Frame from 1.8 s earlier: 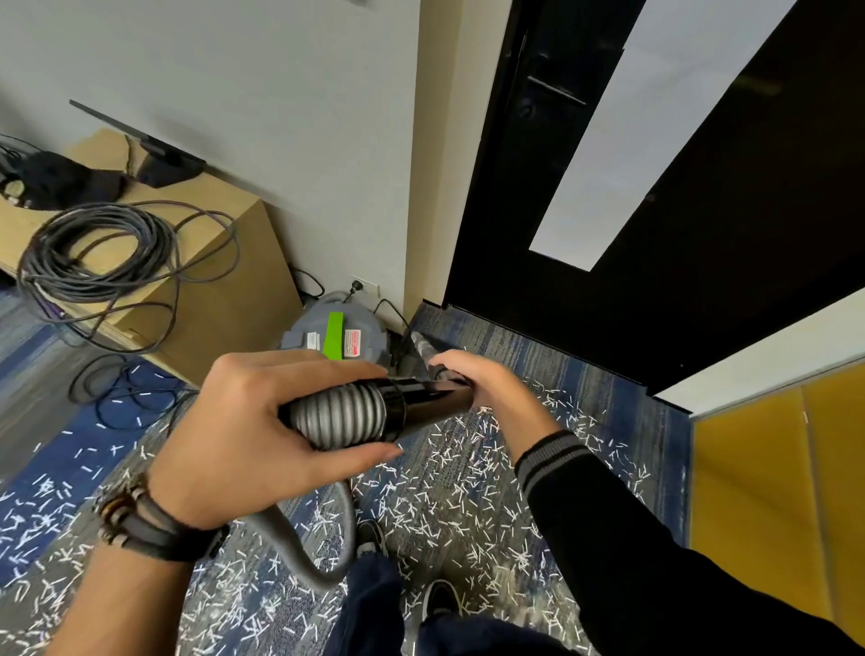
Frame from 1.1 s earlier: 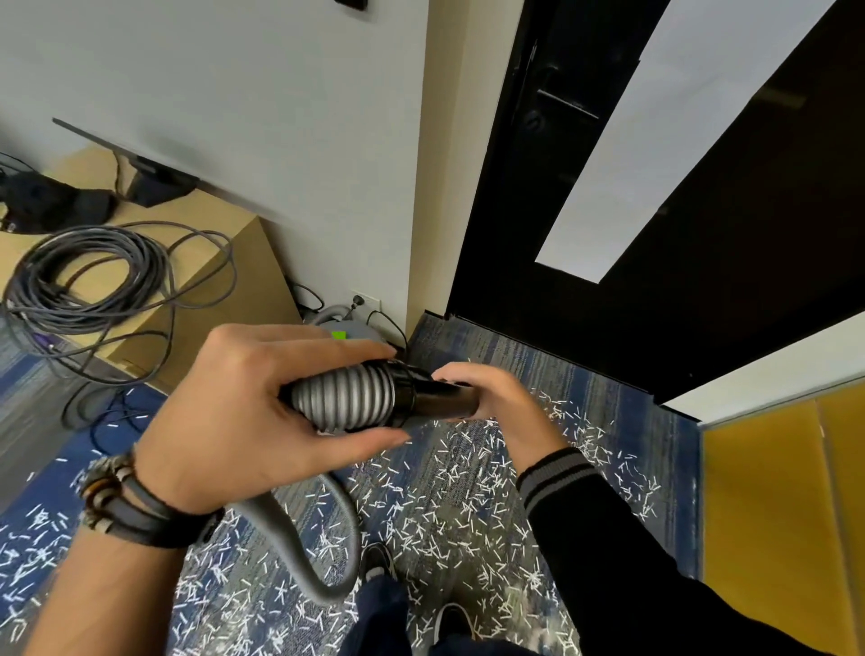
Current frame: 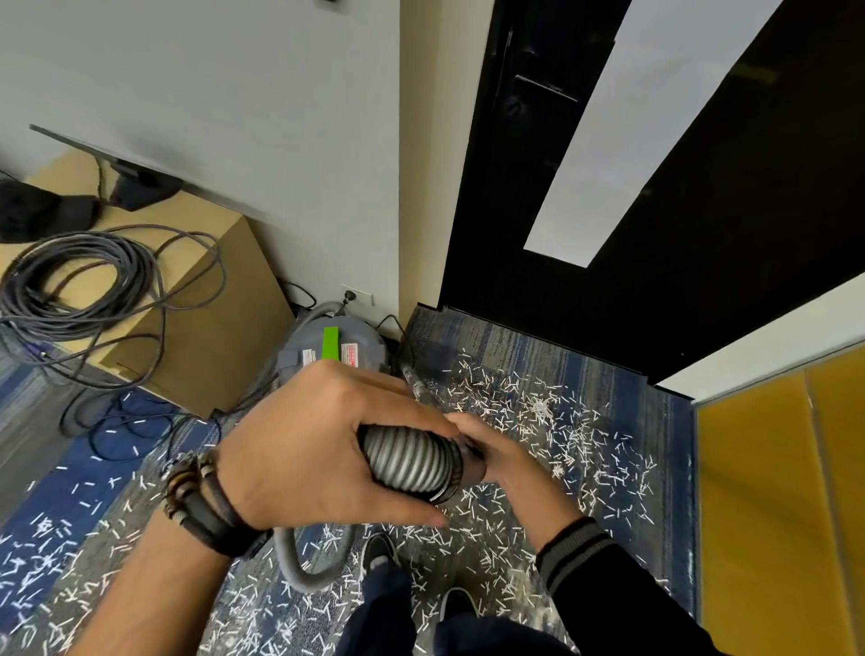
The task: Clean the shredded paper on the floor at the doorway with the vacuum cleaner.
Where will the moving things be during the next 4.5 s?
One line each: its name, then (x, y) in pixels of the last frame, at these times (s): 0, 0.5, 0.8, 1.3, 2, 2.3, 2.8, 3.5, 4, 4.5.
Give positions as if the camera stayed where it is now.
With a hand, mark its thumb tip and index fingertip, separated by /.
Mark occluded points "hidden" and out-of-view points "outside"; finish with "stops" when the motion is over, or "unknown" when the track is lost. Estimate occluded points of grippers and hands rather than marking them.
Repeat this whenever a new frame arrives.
black vacuum wand with grey hose: (459, 463) (500, 575) (535, 583) (536, 558) (488, 492) (542, 506) (546, 524) (560, 507) (551, 360) (534, 304)
left hand: (451, 534)/(467, 436) outside/(533, 625) outside outside/(609, 615) (535, 562)/(527, 474) (606, 587)/(612, 501) (639, 611)/(631, 521) (670, 594)/(657, 494) (651, 361)/(617, 295) (604, 262)/(581, 220)
right hand: (429, 427)/(434, 438) (453, 500)/(456, 505) (492, 493)/(489, 507) (489, 490)/(490, 499) (460, 452)/(459, 462) (482, 458)/(475, 464) (490, 479)/(499, 486) (513, 470)/(519, 472) (493, 368)/(497, 370) (492, 328)/(491, 332)

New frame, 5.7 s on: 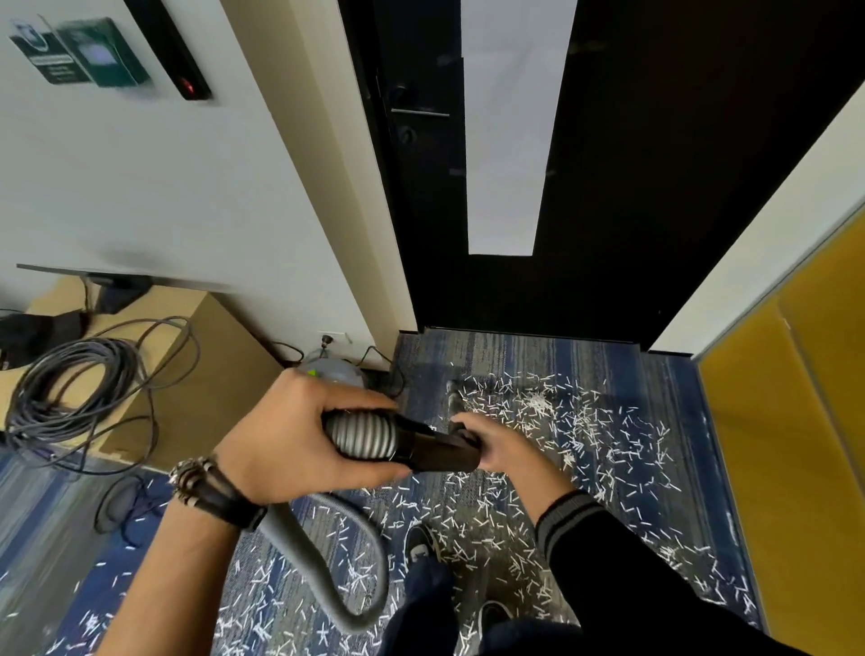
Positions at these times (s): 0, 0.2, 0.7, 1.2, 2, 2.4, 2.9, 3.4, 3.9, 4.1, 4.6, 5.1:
black vacuum wand with grey hose: (439, 448) (434, 416) (414, 380) (389, 349) (393, 366) (421, 402) (459, 425) (502, 414) (554, 421) (553, 421) (588, 423) (628, 463)
left hand: (411, 470)/(405, 412) (392, 431)/(394, 373) (363, 370)/(369, 329) (316, 335)/(326, 294) (326, 348)/(334, 312) (372, 395)/(374, 351) (426, 427)/(424, 377) (476, 423)/(471, 374) (537, 426)/(538, 382) (548, 431)/(550, 382) (574, 423)/(577, 379) (642, 470)/(622, 414)
right hand: (447, 430)/(448, 436) (445, 406)/(448, 415) (435, 374)/(434, 383) (413, 348)/(411, 358) (424, 364)/(426, 373) (442, 388)/(441, 400) (461, 409)/(460, 420) (504, 400)/(506, 405) (554, 404)/(553, 411) (534, 400)/(531, 410) (579, 408)/(579, 416) (612, 433)/(605, 443)

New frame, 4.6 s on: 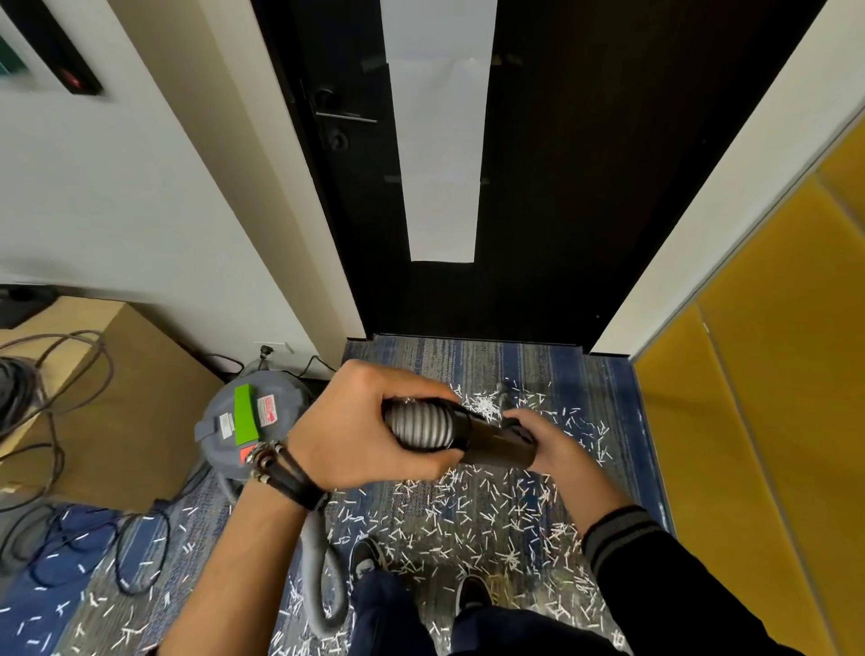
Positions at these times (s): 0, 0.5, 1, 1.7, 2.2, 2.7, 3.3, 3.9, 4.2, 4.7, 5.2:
black vacuum wand with grey hose: (496, 441) (535, 480) (551, 463) (570, 475) (596, 518) (615, 526) (630, 522) (598, 516) (612, 564) (558, 590) (577, 609)
left hand: (457, 452)/(462, 405) (521, 499)/(511, 438) (551, 480)/(524, 445) (555, 482)/(540, 447) (595, 526)/(580, 487) (613, 528)/(599, 489) (645, 532)/(626, 489) (619, 536)/(600, 496) (617, 591)/(601, 539) (542, 647)/(528, 590) outside/(541, 613)
right hand: (500, 421)/(500, 429) (533, 444)/(526, 454) (561, 437)/(557, 444) (578, 454)/(576, 457) (602, 488)/(598, 495) (616, 496)/(612, 504) (631, 492)/(625, 500) (595, 480)/(592, 488) (611, 518)/(609, 527) (573, 532)/(564, 544) (591, 547)/(585, 564)

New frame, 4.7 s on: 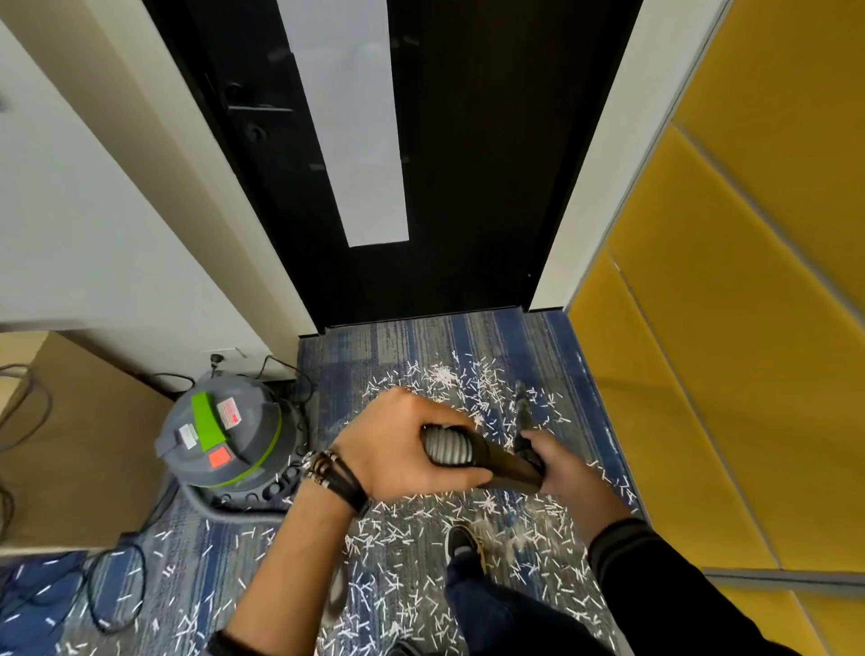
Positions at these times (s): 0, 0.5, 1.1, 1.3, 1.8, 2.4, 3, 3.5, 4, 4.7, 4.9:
black vacuum wand with grey hose: (511, 465) (527, 475) (538, 474) (539, 494) (532, 478) (501, 522) (490, 535) (473, 548) (477, 535) (493, 558) (492, 549)
left hand: (490, 471)/(478, 443) (498, 488)/(490, 459) (497, 486)/(491, 457) (506, 508)/(502, 476) (493, 497)/(485, 465) (445, 544)/(446, 509) (431, 572)/(426, 523) (408, 602)/(395, 547) (417, 596)/(405, 542) (452, 622)/(435, 567) (447, 613)/(432, 560)
right hand: (523, 436)/(517, 446) (538, 443)/(536, 458) (554, 447)/(553, 460) (553, 467)/(555, 481) (547, 444)/(542, 459) (518, 490)/(520, 504) (508, 486)/(505, 503) (486, 509)/(486, 520) (501, 480)/(502, 497) (499, 507)/(500, 523) (501, 506)/(504, 521)

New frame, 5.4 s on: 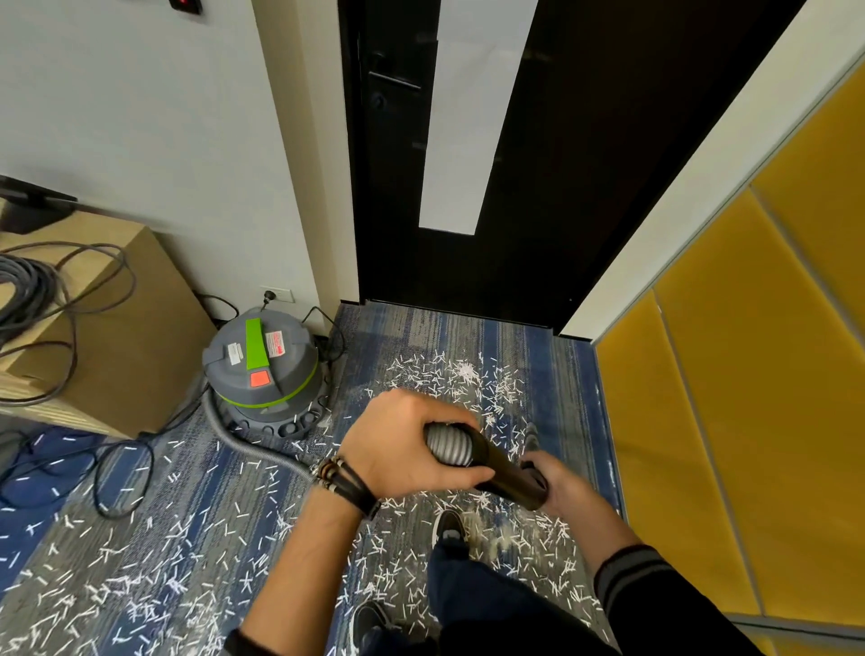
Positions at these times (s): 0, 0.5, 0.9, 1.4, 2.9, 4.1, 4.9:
black vacuum wand with grey hose: (514, 477) (492, 450) (475, 425) (480, 405) (514, 331) (533, 403) (522, 425)
left hand: (495, 469)/(482, 432) (469, 451)/(455, 417) (453, 427)/(438, 395) (464, 398)/(447, 373) (520, 293)/(505, 273) (541, 385)/(538, 360) (508, 417)/(512, 386)
right hand: (519, 465)/(519, 475) (500, 435)/(500, 444) (474, 410)/(474, 423) (477, 397)/(479, 410) (501, 343)/(499, 351) (524, 401)/(527, 406) (525, 415)/(526, 422)

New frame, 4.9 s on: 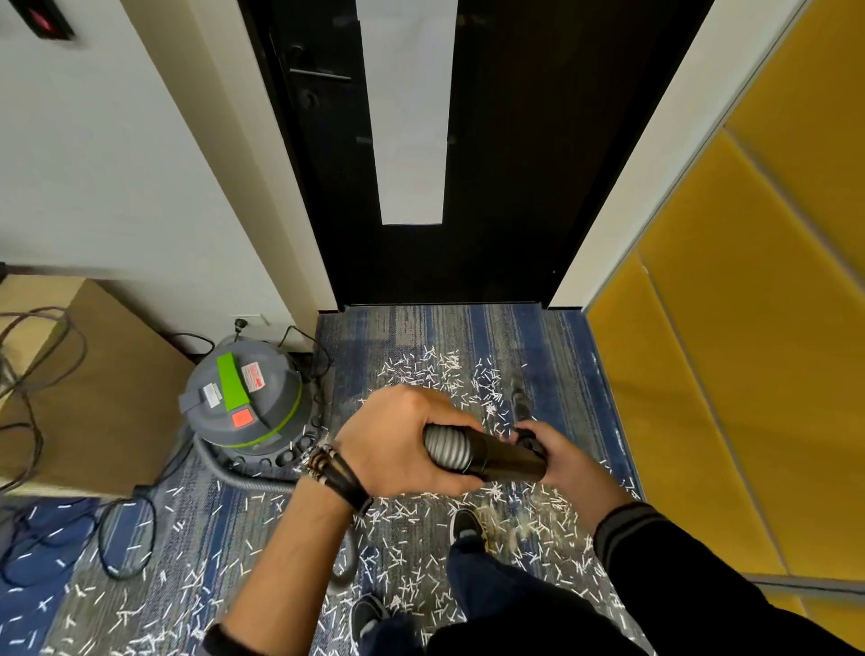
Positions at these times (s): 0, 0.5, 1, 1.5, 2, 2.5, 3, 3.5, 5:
black vacuum wand with grey hose: (510, 459) (520, 420) (482, 422) (475, 418) (480, 442) (425, 448) (457, 451) (450, 443) (368, 429)
left hand: (484, 482)/(486, 440) (509, 429)/(503, 392) (463, 427)/(457, 385) (446, 415)/(434, 394) (442, 455)/(435, 420) (372, 464)/(368, 428) (404, 472)/(402, 431) (409, 462)/(406, 423) (303, 446)/(305, 403)
right hand: (516, 430)/(518, 439) (527, 392)/(526, 406) (491, 403)/(487, 412) (493, 404)/(493, 414) (487, 421)/(487, 438) (453, 423)/(455, 431) (475, 426)/(478, 438) (463, 413)/(469, 422) (409, 396)/(399, 408)

